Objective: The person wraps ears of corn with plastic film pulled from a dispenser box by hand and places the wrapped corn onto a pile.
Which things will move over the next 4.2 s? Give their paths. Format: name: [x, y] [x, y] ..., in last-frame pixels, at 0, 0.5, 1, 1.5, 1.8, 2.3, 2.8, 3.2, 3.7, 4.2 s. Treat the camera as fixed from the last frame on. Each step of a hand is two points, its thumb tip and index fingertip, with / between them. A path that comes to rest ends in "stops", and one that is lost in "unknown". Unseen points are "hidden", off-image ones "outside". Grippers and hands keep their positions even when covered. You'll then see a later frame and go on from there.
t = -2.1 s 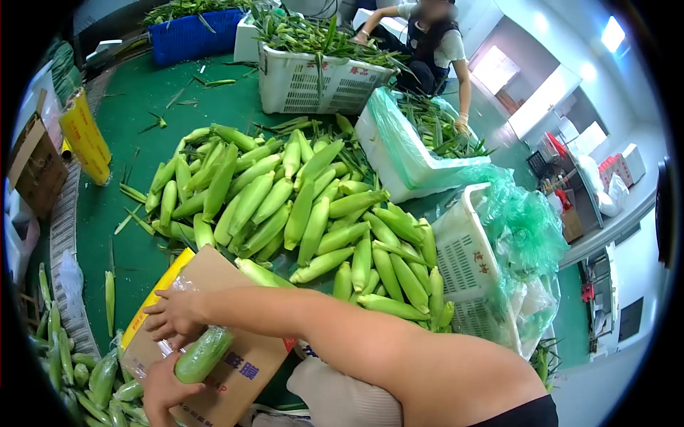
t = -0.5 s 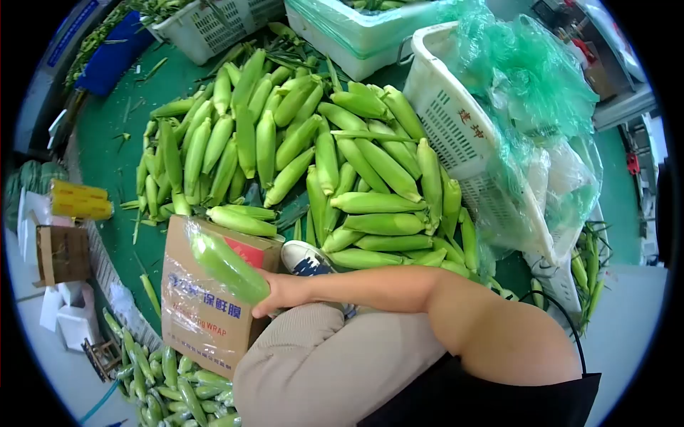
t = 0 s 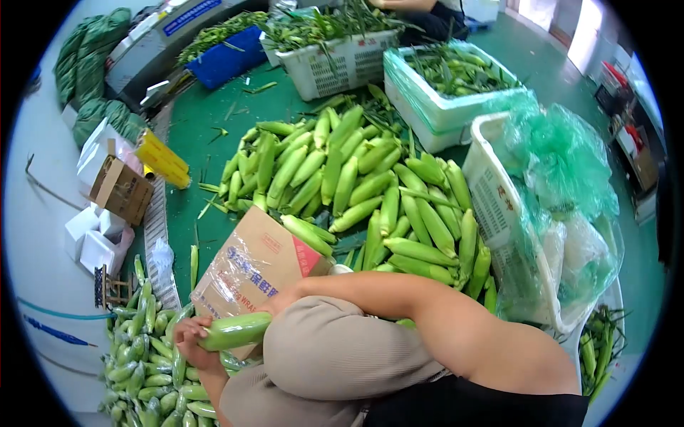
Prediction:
ear of corn: [235, 331] [241, 325] [192, 302] hidden hidden hidden hidden hidden hidden hidden
ear of corn: hidden hidden hidden hidden [377, 209] [378, 215] [218, 262] [227, 268] [226, 270] [212, 276]
clear plastic film: [228, 283] [228, 283] [228, 283] [228, 283] [225, 277] [226, 276] [211, 256] [223, 258] [222, 257] [209, 271]
left hand: [186, 343]/[194, 332] [195, 323]/[205, 321] [207, 304]/[208, 299] [142, 356]/[138, 356] [260, 305]/[249, 288] [262, 306]/[251, 290] [228, 282]/[205, 264] [233, 285]/[218, 266] [231, 289]/[218, 269] [221, 299]/[197, 295]
right hand: [273, 335]/[255, 323] [284, 341]/[271, 333] [259, 331]/[236, 320] [339, 266]/[330, 254] [379, 250]/[373, 235] [393, 219]/[372, 212] [228, 266]/[229, 245] [269, 254]/[257, 255] [264, 257]/[254, 256] [238, 273]/[219, 258]

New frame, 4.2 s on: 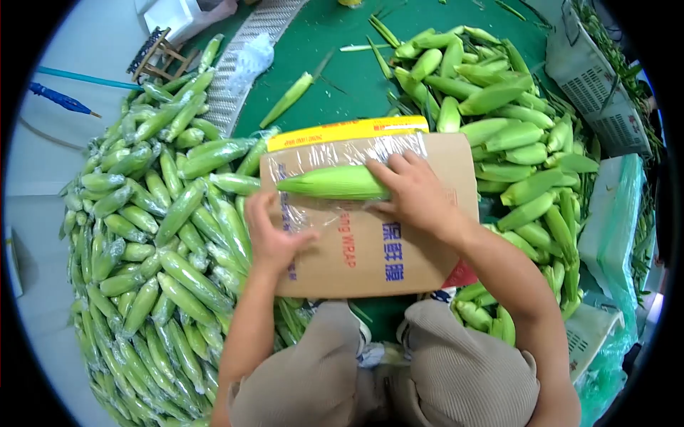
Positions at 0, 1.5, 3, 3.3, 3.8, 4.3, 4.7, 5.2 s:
ear of corn: [337, 183] [383, 276] hidden hidden hidden hidden hidden hidden
ear of corn: hidden hidden hidden hidden [532, 252] [339, 195] [375, 198] [356, 202]
clear plastic film: [331, 158] [378, 174] [362, 182] [360, 184] [355, 186] [346, 164] [379, 166] [358, 164]
left hand: [319, 219]/[283, 185] [359, 306]/[366, 267] [83, 208]/[93, 191] [356, 258]/[354, 228] [365, 273]/[368, 244] [350, 246]/[338, 215] [349, 217]/[358, 185] [346, 232]/[339, 185]
right hand: [377, 207]/[372, 165] [335, 237]/[312, 202] [502, 256]/[513, 247] [521, 254]/[527, 238] [526, 274]/[544, 251] [374, 207]/[352, 174] [430, 258]/[415, 241] [377, 220]/[377, 181]

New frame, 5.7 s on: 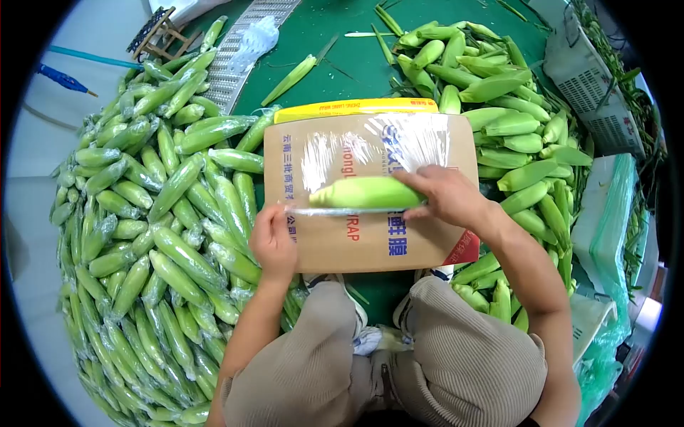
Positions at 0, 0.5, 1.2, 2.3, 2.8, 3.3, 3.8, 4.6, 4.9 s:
ear of corn: [369, 193] [340, 148] [392, 234] [254, 179] hidden hidden hidden hidden hidden
ear of corn: [528, 199] [528, 199] [528, 199] hidden hidden [544, 126] [385, 169] [358, 173] [366, 164]
clear plastic film: [358, 155] [373, 120] [387, 141] [355, 162] [398, 161] [362, 163] [369, 139] [358, 141] [357, 144]
left hand: [281, 212]/[285, 208] [330, 110]/[318, 90] [365, 261]/[377, 220] [249, 214]/[255, 194] [328, 216]/[333, 191] [357, 231]/[358, 204] [354, 189]/[345, 154] [342, 204]/[326, 153] [297, 213]/[288, 202]
right hand: [407, 217]/[396, 175] [369, 181]/[368, 134] [353, 206]/[338, 163] [326, 281]/[308, 228] [512, 214]/[508, 197] [555, 170]/[582, 152] [402, 203]/[396, 165] [380, 198]/[369, 157] [402, 196]/[392, 158]

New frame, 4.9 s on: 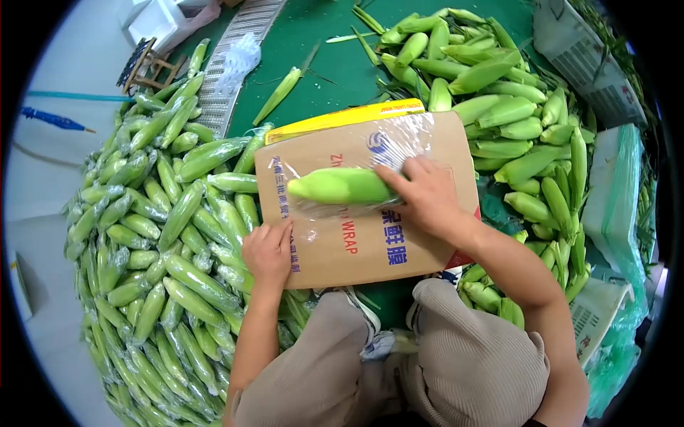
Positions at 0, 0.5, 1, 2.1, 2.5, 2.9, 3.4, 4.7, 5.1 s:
ear of corn: [344, 186] [346, 192] [339, 222] [431, 298] [422, 303] [407, 310] [167, 274] hidden hidden
ear of corn: hidden hidden hidden [521, 256] [521, 256] [521, 256] hidden [495, 261] [423, 178]
clear plastic film: [347, 155] [354, 146] [346, 158] [364, 160] [351, 175] [355, 170] [355, 170] [346, 178] [334, 160]
left hand: [295, 232]/[285, 222] [307, 225]/[301, 217] [324, 201]/[316, 184] [363, 318]/[371, 287] [362, 339]/[376, 318] [344, 285]/[343, 270] [210, 254]/[220, 231] [368, 268]/[371, 239] [371, 236]/[367, 220]
right hand: [395, 205]/[378, 170] [399, 207]/[392, 172] [366, 228]/[367, 187] [346, 236]/[317, 198] [364, 298]/[357, 273] [419, 331]/[398, 286] [400, 314]/[385, 287] [520, 272]/[517, 247] [473, 215]/[469, 160]

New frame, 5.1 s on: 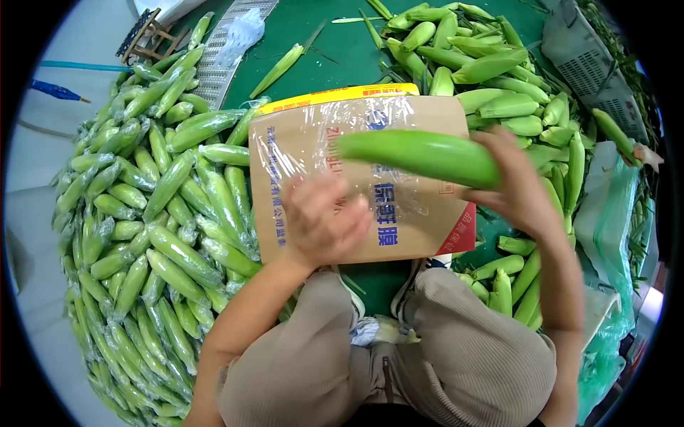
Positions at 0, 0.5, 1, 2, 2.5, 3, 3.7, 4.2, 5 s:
ear of corn: [422, 156] [361, 162] [349, 155] [332, 120] [383, 214] [353, 315] [121, 184] hidden hidden
clear plastic film: [331, 128] [363, 127] [348, 119] [341, 105] [338, 145] [344, 160] [344, 160] [336, 155] [349, 122]
left hand: [364, 212]/[362, 191] [338, 186]/[338, 149] [341, 183]/[333, 136] [324, 123]/[317, 86] [353, 236]/[357, 209] [343, 334]/[371, 307] [117, 191]/[135, 164] [302, 213]/[297, 186] [351, 196]/[348, 160]
right hand: [470, 198]/[470, 141] [426, 209]/[407, 197] [371, 172]/[369, 133] [356, 137]/[347, 93] [334, 181]/[312, 145] [391, 339]/[373, 303] [424, 213]/[430, 170] [520, 183]/[531, 167] [383, 189]/[377, 140]

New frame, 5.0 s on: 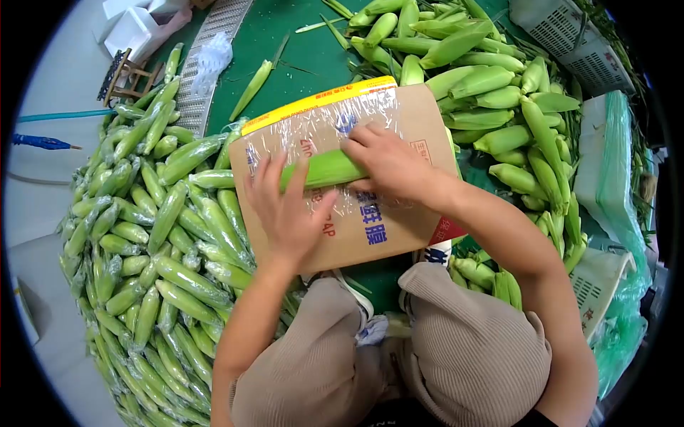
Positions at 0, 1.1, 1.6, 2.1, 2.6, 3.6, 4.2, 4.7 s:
ear of corn: [323, 170] [333, 174] [301, 143] [354, 190] [369, 314] hidden hidden hidden
ear of corn: [502, 140] [502, 140] [502, 140] [502, 140] [502, 140] [502, 140] [412, 128] [338, 158]
clear plastic film: [315, 130] [311, 144] [316, 118] [315, 152] [316, 154] [333, 156] [333, 156] [331, 127]
left hand: [331, 201]/[320, 168] [263, 207]/[259, 201] [280, 110]/[256, 90] [332, 202]/[335, 175] [352, 336]/[367, 316] [63, 224]/[65, 210] [325, 230]/[306, 202] [322, 182]/[327, 148]
right hand: [361, 189]/[345, 143] [387, 190]/[351, 154] [334, 169]/[322, 130] [306, 147]/[288, 124] [336, 245]/[316, 209] [485, 156]/[498, 132] [430, 160]/[432, 116] [416, 183]/[398, 172]

